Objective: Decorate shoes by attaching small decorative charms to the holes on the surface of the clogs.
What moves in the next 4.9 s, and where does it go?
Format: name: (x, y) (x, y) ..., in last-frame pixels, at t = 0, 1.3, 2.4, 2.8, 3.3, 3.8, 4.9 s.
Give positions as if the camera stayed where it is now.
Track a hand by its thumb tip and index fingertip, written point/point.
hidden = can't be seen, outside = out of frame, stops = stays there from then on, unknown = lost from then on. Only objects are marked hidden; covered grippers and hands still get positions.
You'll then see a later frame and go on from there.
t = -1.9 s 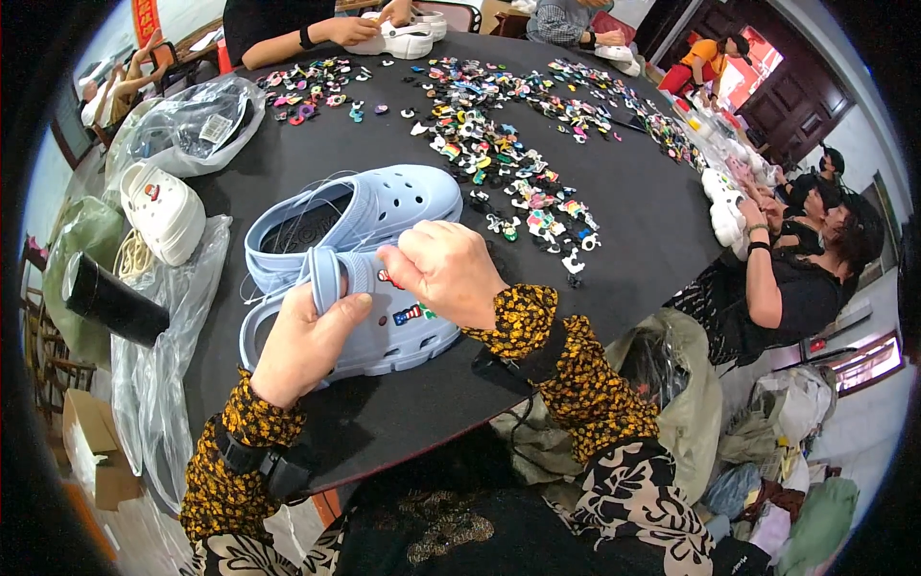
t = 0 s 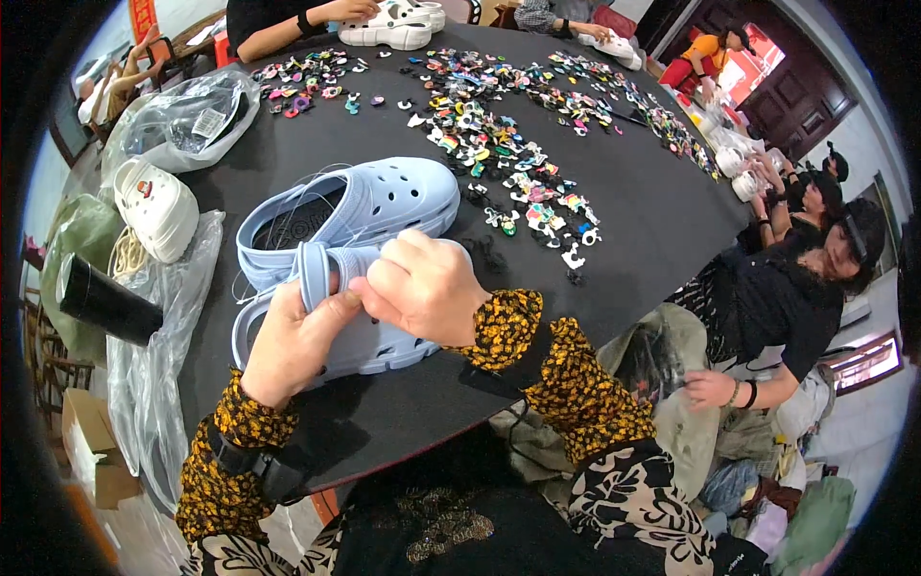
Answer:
blue shoe charm: hidden (397, 314) (395, 315) (394, 319) (397, 319) hidden (479, 255)
left hand: (355, 296)/(356, 306) (357, 296)/(362, 296) (356, 295)/(368, 288) (356, 295)/(364, 293) (357, 294)/(363, 297) (354, 293)/(360, 298) (354, 295)/(364, 288)
right hand: (360, 284)/(388, 282) (408, 317)/(413, 275) (399, 300)/(419, 284) (388, 333)/(408, 312) (390, 335)/(407, 311) (391, 335)/(404, 322) (508, 201)/(507, 221)

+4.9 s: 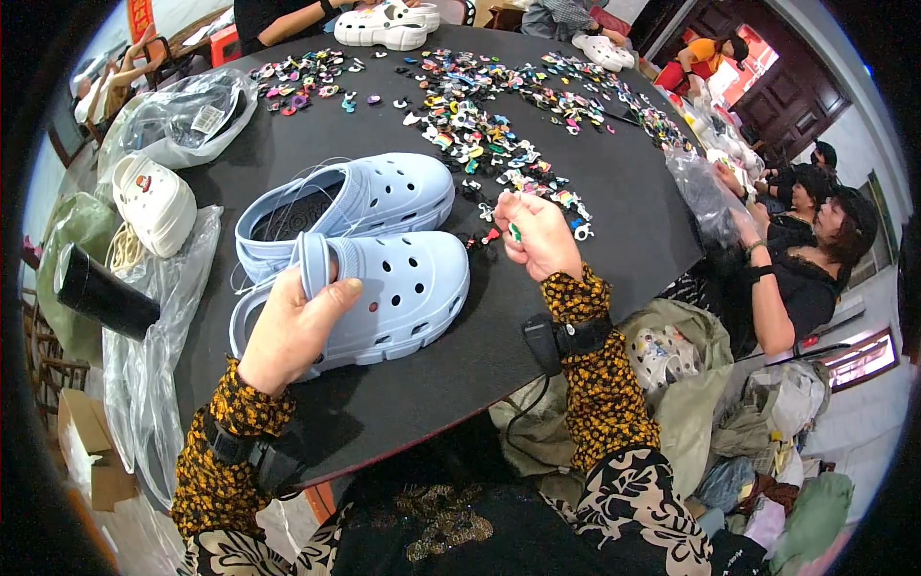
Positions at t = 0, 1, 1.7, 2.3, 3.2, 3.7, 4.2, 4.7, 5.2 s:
light blue clog: (360, 300) (358, 301) (356, 303) (357, 324) (355, 327) (356, 325) (353, 328) (366, 319) (361, 316)
green dollar sign charm: (514, 232) (464, 226) (432, 246) (442, 270) (429, 291) (426, 297) (422, 301) (427, 280) (421, 270)
left hand: (351, 285)/(361, 280) (357, 286)/(362, 288) (358, 300)/(362, 298) (379, 374)/(372, 369) (379, 385)/(361, 388) (379, 396)/(359, 402) (385, 401)/(361, 410) (365, 359)/(353, 363) (360, 348)/(347, 356)
right hand: (501, 196)/(500, 216) (472, 224)/(454, 206) (442, 257)/(437, 240) (461, 283)/(457, 265) (452, 315)/(442, 295) (463, 346)/(439, 304) (465, 342)/(425, 309) (539, 213)/(519, 197) (505, 227)/(496, 210)

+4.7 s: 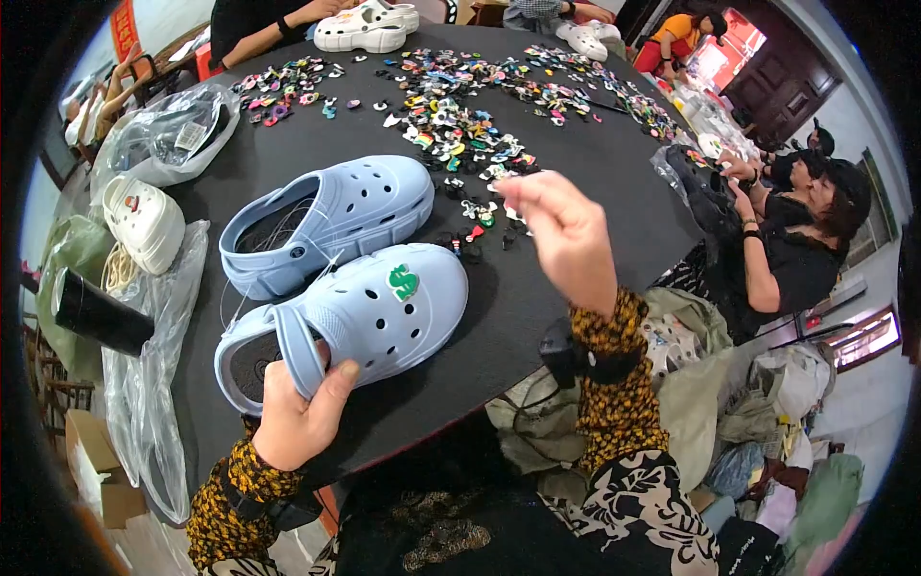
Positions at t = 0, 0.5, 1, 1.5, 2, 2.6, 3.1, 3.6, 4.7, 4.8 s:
light blue clog: (350, 324) (345, 320) (346, 313) (351, 311) (335, 316) (321, 314) stops
green dollar sign charm: (403, 282) (398, 272) (398, 263) (396, 249) (375, 249) (362, 255) stops
black shoe charm: hidden hidden hidden (447, 240) (500, 229) (501, 234) stops
left hand: (348, 365)/(338, 369) (343, 353)/(333, 362) (343, 338)/(332, 352) (346, 297)/(339, 315) (311, 303)/(312, 319) (304, 310)/(296, 334) (291, 316)/(287, 328) (278, 353)/(268, 378) (321, 508)/(309, 504) (322, 495)/(309, 494)
right hand: (519, 206)/(497, 191) (492, 223)/(482, 207) (497, 210)/(493, 204) (467, 245)/(457, 232) (511, 231)/(511, 227) (502, 235)/(501, 230) (414, 336)/(420, 327) (362, 550)/(360, 532) (468, 490)/(452, 479) (472, 492)/(456, 482)

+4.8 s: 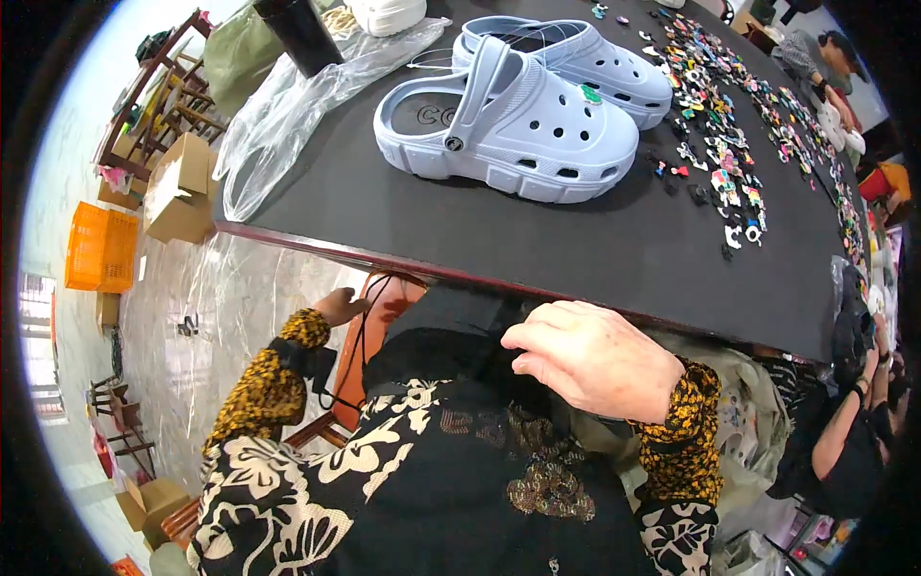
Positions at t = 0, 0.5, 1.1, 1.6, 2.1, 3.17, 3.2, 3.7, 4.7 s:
left hand: (372, 305)/(360, 300) (328, 304)/(337, 310) (293, 327)/(293, 317) unknown
right hand: (528, 369)/(524, 347) (551, 363)/(550, 341) (550, 348)/(547, 325) (249, 410)/(255, 403) (268, 335)/(274, 338) (410, 344)/(405, 343) (410, 345)/(406, 344) (382, 373)/(381, 372) (650, 226)/(639, 216)

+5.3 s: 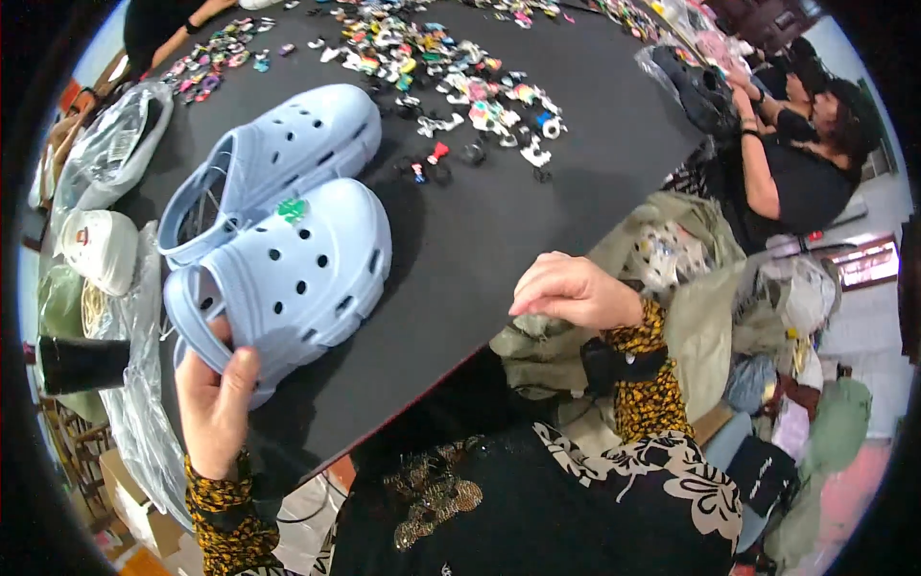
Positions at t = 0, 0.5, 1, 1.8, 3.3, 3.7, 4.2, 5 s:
green dollar sign charm: (294, 210) (286, 233) (284, 225) (291, 218) (282, 220) (279, 220) (279, 218) (287, 216)
green cartoon character charm: hidden hidden hidden hidden (365, 222) (361, 237) (360, 240) (341, 244)
left hand: (244, 353)/(236, 323) (243, 342)/(245, 336) (260, 339)/(264, 324) (263, 309)/(260, 276) (267, 312)/(273, 279) (268, 313)/(277, 280) (266, 314)/(275, 281) (268, 330)/(269, 281)
right hand: (535, 303)/(521, 306) (505, 335)/(492, 318) (505, 327)/(500, 316) (496, 176)/(488, 152) (386, 219)/(372, 202) (386, 239)/(365, 219) (385, 248)/(359, 220) (367, 265)/(356, 243)

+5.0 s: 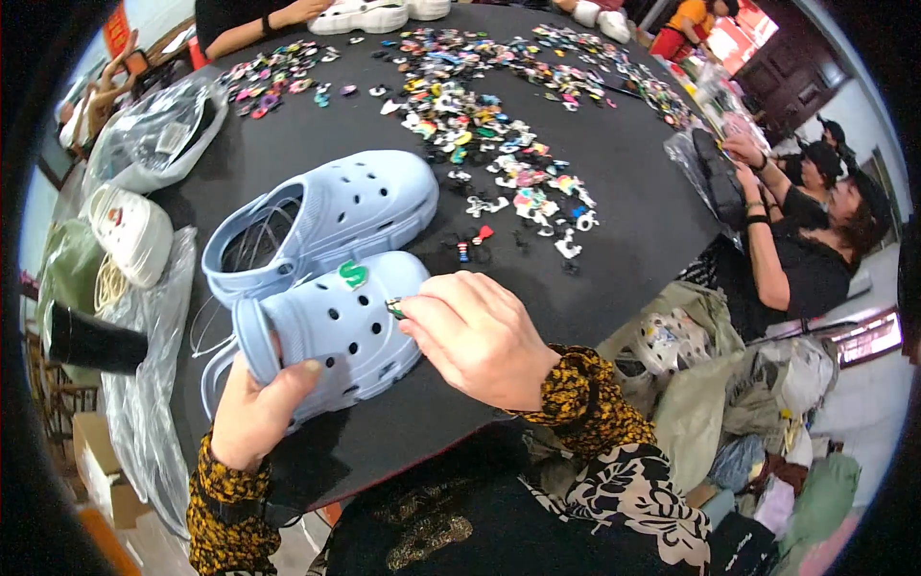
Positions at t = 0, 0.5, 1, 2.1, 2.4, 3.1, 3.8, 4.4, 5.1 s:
light blue clog: (319, 338) (315, 340) (315, 342) (320, 340) (311, 346) (308, 348) stops
green cartoon character charm: (396, 307) (381, 322) hidden hidden hidden hidden hidden hidden hidden
white and pink shoe charm: hidden hidden hidden (510, 248) (475, 306) (374, 331) (366, 342) (340, 358) (337, 357)
left hand: (309, 370)/(313, 322) (305, 371)/(305, 320) (310, 370)/(310, 322) (314, 367)/(318, 319) (314, 368)/(325, 331) (321, 365)/(330, 332) (319, 365)/(329, 336) (315, 363)/(330, 342) (313, 369)/(325, 347)
right hand: (415, 330)/(411, 310) (390, 351)/(392, 326) (512, 239)/(519, 237) (524, 260)/(523, 249) (487, 323)/(491, 310) (395, 350)/(372, 327) (382, 347)/(378, 336) (359, 372)/(351, 361) (359, 378)/(343, 354)

